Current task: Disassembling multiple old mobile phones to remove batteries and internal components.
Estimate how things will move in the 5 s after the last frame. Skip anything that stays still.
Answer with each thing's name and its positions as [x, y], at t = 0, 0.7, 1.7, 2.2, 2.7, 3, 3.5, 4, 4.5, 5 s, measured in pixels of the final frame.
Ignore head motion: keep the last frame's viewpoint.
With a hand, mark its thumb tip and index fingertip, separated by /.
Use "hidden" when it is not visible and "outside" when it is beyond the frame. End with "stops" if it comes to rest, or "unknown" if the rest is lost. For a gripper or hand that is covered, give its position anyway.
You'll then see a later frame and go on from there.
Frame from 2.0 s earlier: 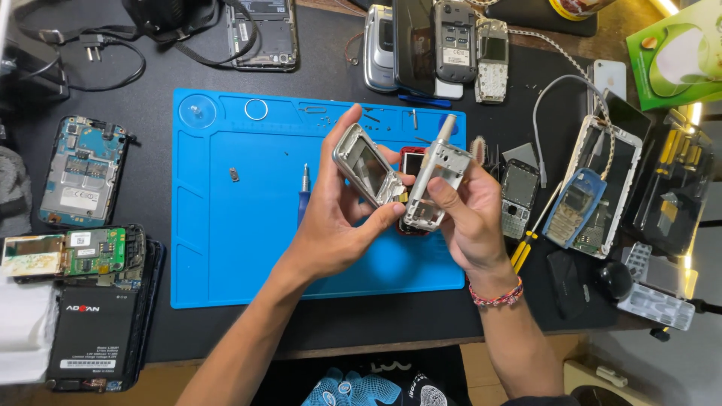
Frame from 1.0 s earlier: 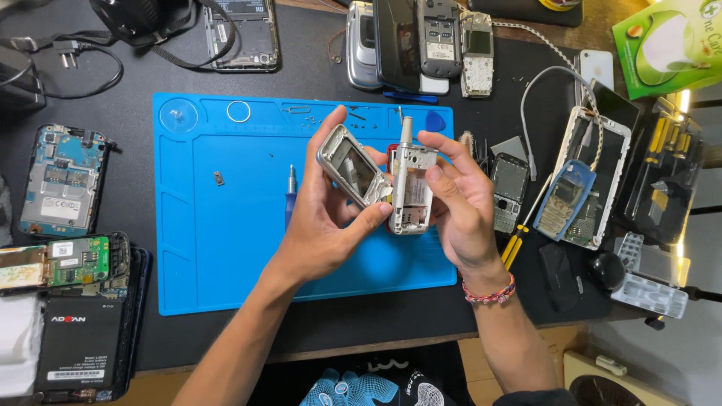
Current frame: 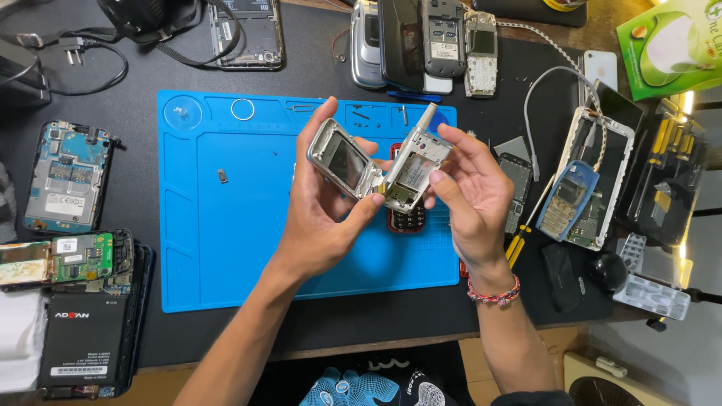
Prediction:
silver flip phone screen half with hinged keypad frame: [345, 160] [366, 180] [410, 197] [378, 174] [360, 156] [337, 145] [330, 145] [345, 152] [351, 156] [357, 164]
silver flip phone rear housing with antenna: [414, 170] [412, 191] [449, 196] [490, 197] [475, 196] [448, 182] [448, 174] [465, 178] [428, 199] [409, 216]
left hand: [385, 195]/[333, 106] [387, 219]/[376, 129] [414, 239]/[410, 168] [357, 185]/[315, 120] [367, 183]/[337, 132] [349, 159]/[300, 104] [341, 159]/[302, 107] [359, 171]/[327, 111] [359, 175]/[329, 109] [365, 180]/[338, 119]
right hand: [432, 173]/[440, 132] [427, 173]/[425, 142] [411, 222]/[413, 182] [456, 197]/[465, 159] [446, 217]/[449, 158] [450, 181]/[442, 131] [446, 180]/[433, 132] [503, 151]/[426, 138] [448, 167]/[383, 184] [437, 177]/[373, 175]

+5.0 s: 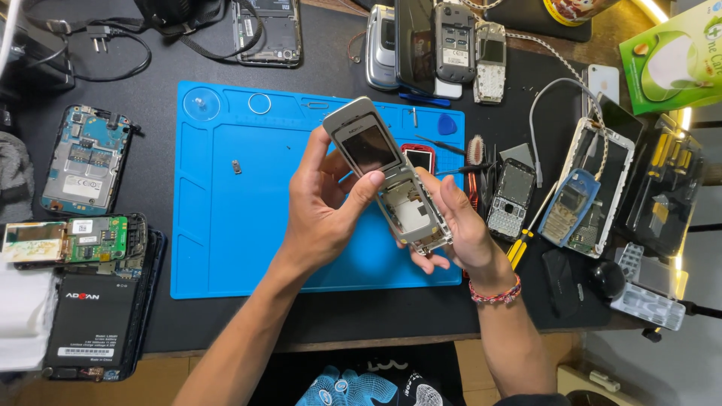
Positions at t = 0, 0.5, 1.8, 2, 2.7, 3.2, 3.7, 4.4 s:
silver flip phone screen half with hinged keypad frame: [375, 158] [365, 156] [355, 181] [354, 170] [351, 163] [361, 168] [329, 195] [325, 191]
silver flip phone rear housing with antenna: [420, 212] [417, 207] [415, 193] [414, 191] [412, 200] [419, 202] [409, 198] [402, 204]
left hand: [382, 173]/[359, 114] [369, 165]/[346, 107] [368, 179]/[338, 151] [352, 166]/[338, 153] [343, 152]/[329, 135] [351, 161]/[343, 143] [310, 176]/[306, 152] [334, 180]/[304, 154]
right hand: [450, 175]/[386, 172] [449, 176]/[390, 166] [438, 191]/[404, 161] [435, 195]/[398, 164] [438, 194]/[393, 172] [443, 199]/[400, 167] [413, 235]/[412, 170] [390, 233]/[403, 175]

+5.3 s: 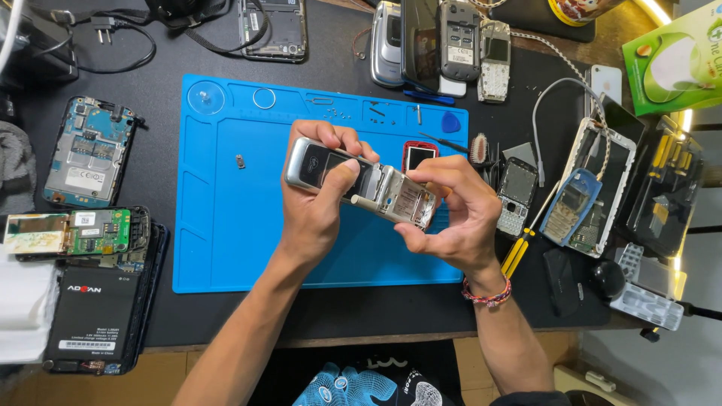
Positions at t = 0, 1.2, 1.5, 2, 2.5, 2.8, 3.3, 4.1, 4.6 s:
silver flip phone rear housing with antenna: [408, 200] [409, 194] [405, 194] [411, 196] [418, 197] [429, 191] [432, 176] stops
left hand: [357, 160]/[337, 145] [346, 155]/[338, 142] [344, 150]/[337, 142] [360, 157]/[347, 140] [376, 171]/[364, 145] [371, 158]/[368, 145] [366, 152]/[365, 148] [389, 190]/[357, 147] [387, 190]/[363, 149]
right hand: [389, 225]/[410, 174] [408, 210]/[407, 173] [409, 211]/[407, 175] [398, 220]/[413, 170] [400, 220]/[425, 169] [431, 211]/[434, 165] [462, 170]/[424, 168] [462, 161]/[421, 174] [457, 164]/[418, 173]

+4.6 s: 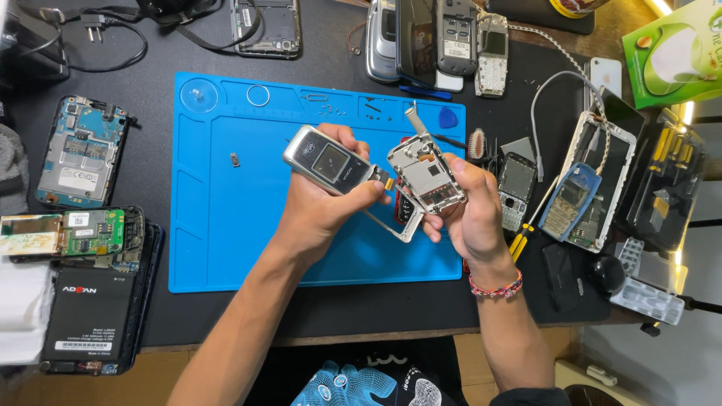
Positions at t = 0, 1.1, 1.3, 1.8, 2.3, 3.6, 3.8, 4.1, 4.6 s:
silver flip phone screen half with hinged keypad frame: [341, 168] [338, 164] [337, 164] [339, 164] [348, 159] [345, 144] stops
silver flip phone rear housing with antenna: [425, 174] [416, 181] [416, 181] [416, 181] [416, 176] [398, 185] [399, 188] [400, 187] [417, 168]
left hand: [383, 186]/[358, 145] [382, 180]/[360, 123] [385, 180]/[359, 125] [383, 183]/[358, 129] [383, 186]/[359, 132] [350, 169]/[340, 129] [358, 171]/[339, 132] [360, 173]/[340, 132] [341, 160]/[336, 126]
right hand: [453, 159]/[415, 169] [438, 185]/[405, 167] [438, 185]/[405, 167] [442, 184]/[409, 165] [441, 188]/[412, 164] [384, 205]/[411, 164] [382, 208]/[410, 169] [381, 207]/[413, 168] [422, 190]/[431, 157]

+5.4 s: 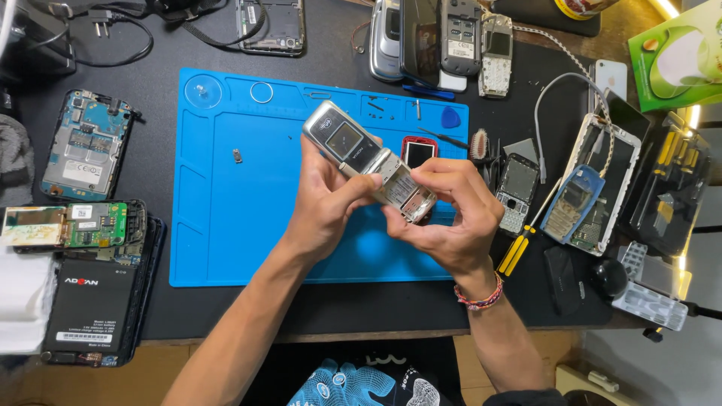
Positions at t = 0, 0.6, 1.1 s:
silver flip phone screen half with hinged keypad frame: [350, 147] [356, 147] [361, 158]
silver flip phone rear housing with antenna: [404, 188] [406, 189] [417, 197]
left hand: [375, 178]/[347, 133] [388, 192]/[357, 128] [391, 206]/[367, 141]
right hand: [382, 204]/[416, 174] [385, 198]/[420, 188] [407, 205]/[429, 183]

